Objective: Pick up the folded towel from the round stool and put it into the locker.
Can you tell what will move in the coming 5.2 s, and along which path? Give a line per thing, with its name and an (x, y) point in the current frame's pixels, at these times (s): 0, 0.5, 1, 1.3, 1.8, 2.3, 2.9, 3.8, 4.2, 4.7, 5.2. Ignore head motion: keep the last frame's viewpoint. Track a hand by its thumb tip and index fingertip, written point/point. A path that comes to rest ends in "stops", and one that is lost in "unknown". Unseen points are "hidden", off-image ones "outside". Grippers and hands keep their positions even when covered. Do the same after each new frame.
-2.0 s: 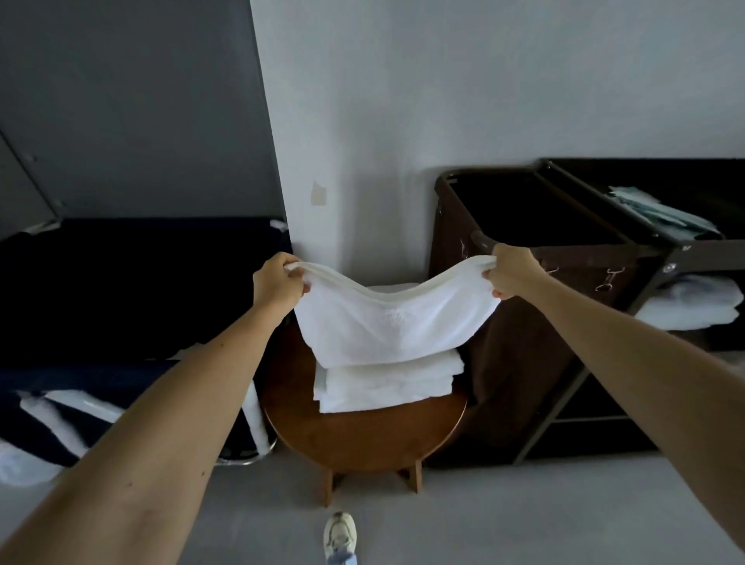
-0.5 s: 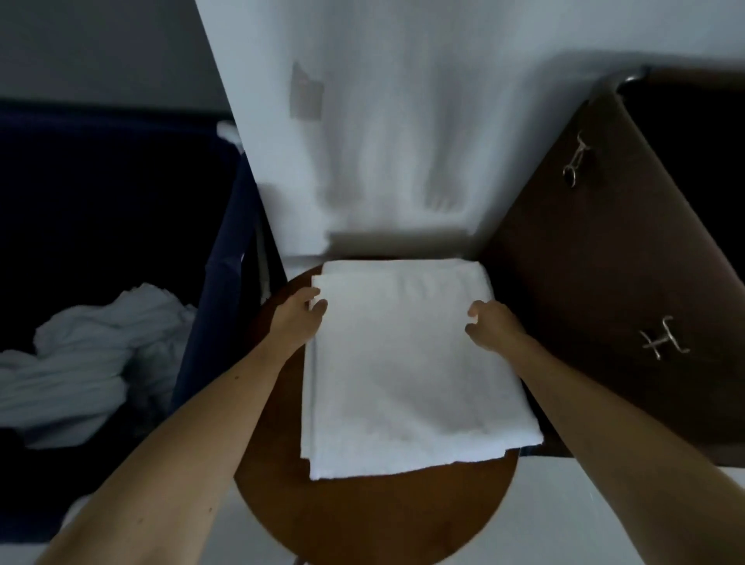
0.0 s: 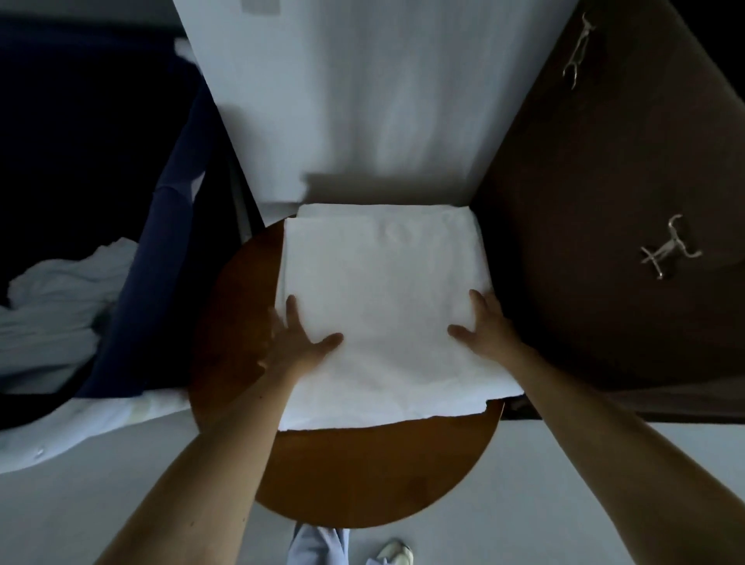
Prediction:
stack of folded white towels: (387, 317) (389, 309) (386, 304) (382, 312) (383, 432) outside outside outside outside outside outside
left hand: (344, 332)/(290, 295) (349, 320)/(286, 289) (335, 296)/(310, 300) (351, 303)/(299, 297) (349, 426)/(282, 395) outside outside outside outside outside outside
right hand: (447, 325)/(473, 288) (432, 320)/(481, 277) (434, 302)/(477, 278) (420, 312)/(449, 270) (439, 434)/(468, 367) outside outside outside outside outside outside

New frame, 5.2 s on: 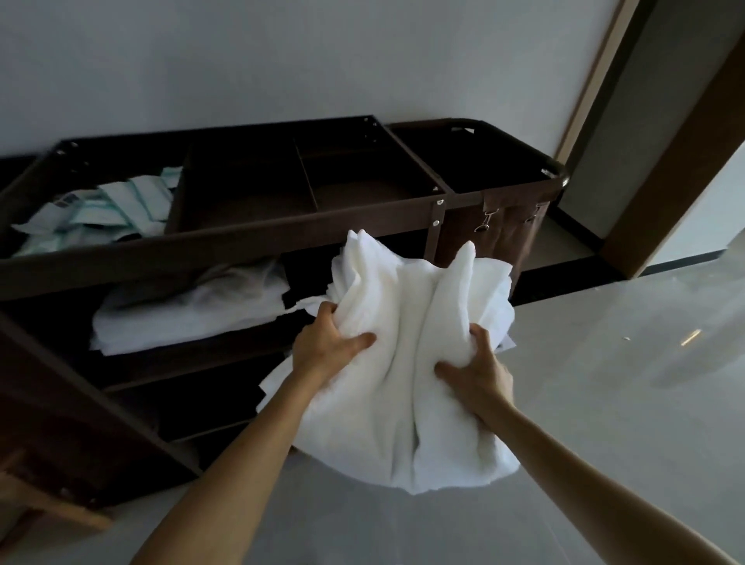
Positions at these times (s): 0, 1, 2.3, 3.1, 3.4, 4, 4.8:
stack of folded white towels: (402, 367) (321, 322) (310, 458) (320, 474) (302, 467) (332, 517) (338, 530)
left hand: (375, 332)/(339, 309) (294, 299)/(262, 292) (277, 437)/(252, 442) (303, 458)/(269, 419) (303, 429)/(277, 383) (319, 482)/(323, 428) (333, 542)/(339, 480)
right hand: (439, 360)/(465, 322) (349, 303)/(363, 273) (344, 433)/(357, 385) (360, 458)/(382, 421) (344, 440)/(365, 443) (349, 493)/(313, 427) (401, 503)/(366, 433)

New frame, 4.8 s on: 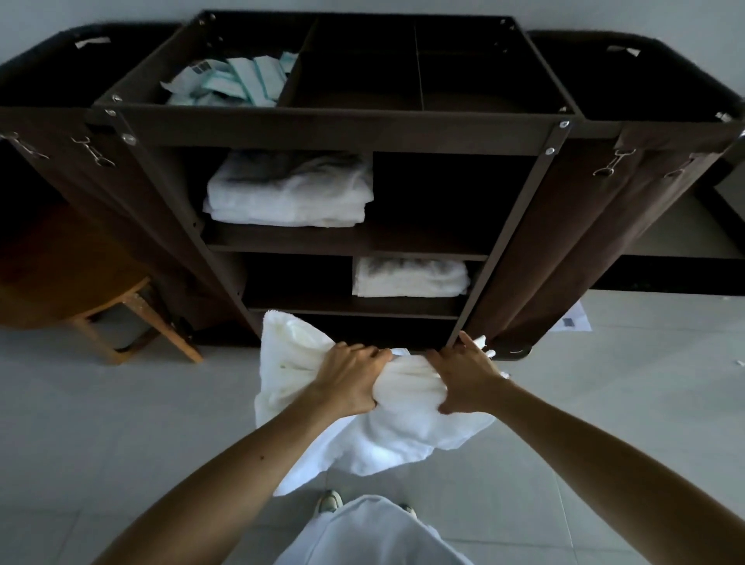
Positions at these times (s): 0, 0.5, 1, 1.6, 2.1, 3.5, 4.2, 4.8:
stack of folded white towels: (372, 405) (393, 389) (402, 415) (404, 380) (413, 273) (413, 254) (407, 269) (410, 273)
left hand: (366, 410)/(384, 368) (361, 421)/(388, 386) (370, 435)/(395, 398) (383, 387)/(397, 352) (389, 260)/(397, 233) (387, 218)/(371, 188) (380, 252)/(350, 216) (376, 259)/(349, 218)
right hand: (432, 408)/(417, 341) (446, 430)/(434, 382) (449, 452)/(439, 395) (455, 409)/(439, 354) (456, 276)/(454, 247) (420, 193)/(424, 178) (429, 229)/(428, 214) (465, 263)/(503, 240)

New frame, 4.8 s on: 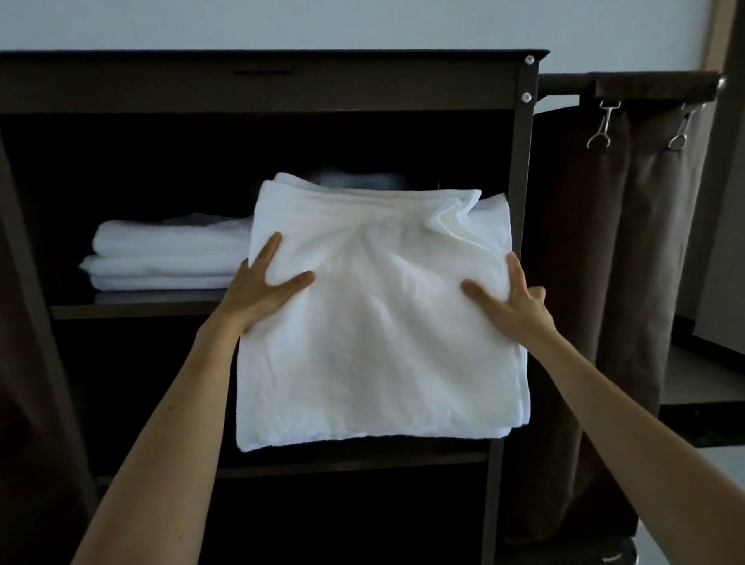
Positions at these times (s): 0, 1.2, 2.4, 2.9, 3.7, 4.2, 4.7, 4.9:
stack of folded white towels: (382, 317) (383, 319) (401, 267) (400, 246) (407, 259) (410, 261) (404, 273) (403, 265)
left hand: (319, 272)/(280, 230) (333, 241)/(308, 191) (367, 187)/(349, 197) (398, 292)/(384, 222) (391, 201)/(385, 212) (384, 234)/(371, 225) (365, 223)/(352, 212) (368, 224)/(354, 210)
right hand: (465, 280)/(509, 252) (416, 264)/(444, 201) (425, 199)/(439, 179) (394, 292)/(405, 223) (420, 190)/(410, 200) (408, 223)/(415, 221) (407, 222)/(423, 216) (414, 218)/(427, 216)

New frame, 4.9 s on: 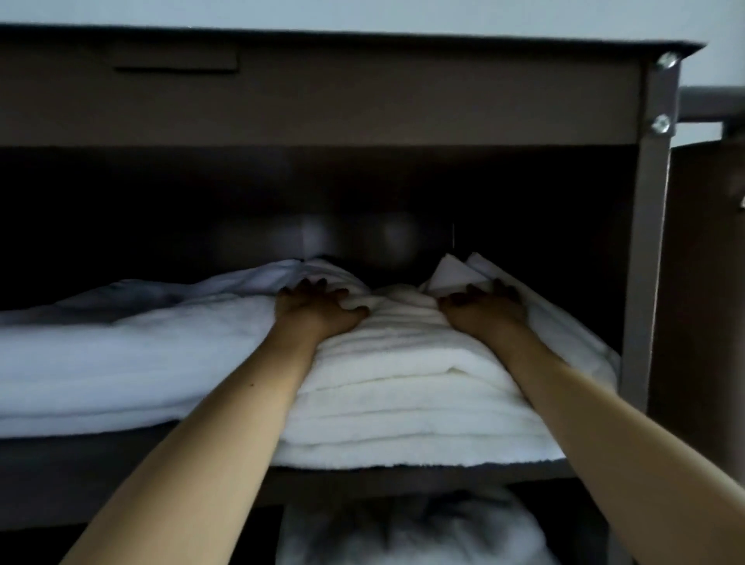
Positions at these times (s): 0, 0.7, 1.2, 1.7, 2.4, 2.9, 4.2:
stack of folded white towels: (421, 367) (420, 347) (360, 51) (433, 347) (421, 366) (417, 378) (398, 303)
left hand: (369, 308)/(348, 283) (302, 336)/(301, 299) (242, 149)/(259, 153) (393, 290)/(393, 281) (380, 308)/(342, 295) (366, 303)/(349, 299) (116, 415)/(144, 335)
right hand: (437, 297)/(451, 290) (364, 358)/(363, 348) (341, 214)/(337, 221) (403, 304)/(400, 315) (421, 302)/(448, 284) (448, 295)/(462, 311) (229, 450)/(247, 329)

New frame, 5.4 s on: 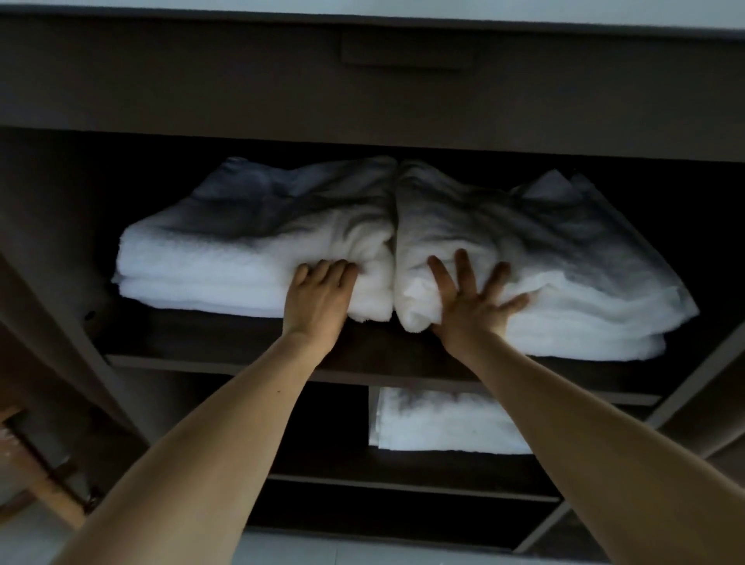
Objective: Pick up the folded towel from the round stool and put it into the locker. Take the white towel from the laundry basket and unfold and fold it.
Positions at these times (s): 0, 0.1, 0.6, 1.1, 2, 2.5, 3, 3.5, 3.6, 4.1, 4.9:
left hand: (327, 333)/(340, 288) (344, 324)/(353, 267) (187, 335)/(182, 253) unknown
right hand: (425, 323)/(437, 250) (417, 328)/(436, 255) (256, 359)/(249, 273) unknown

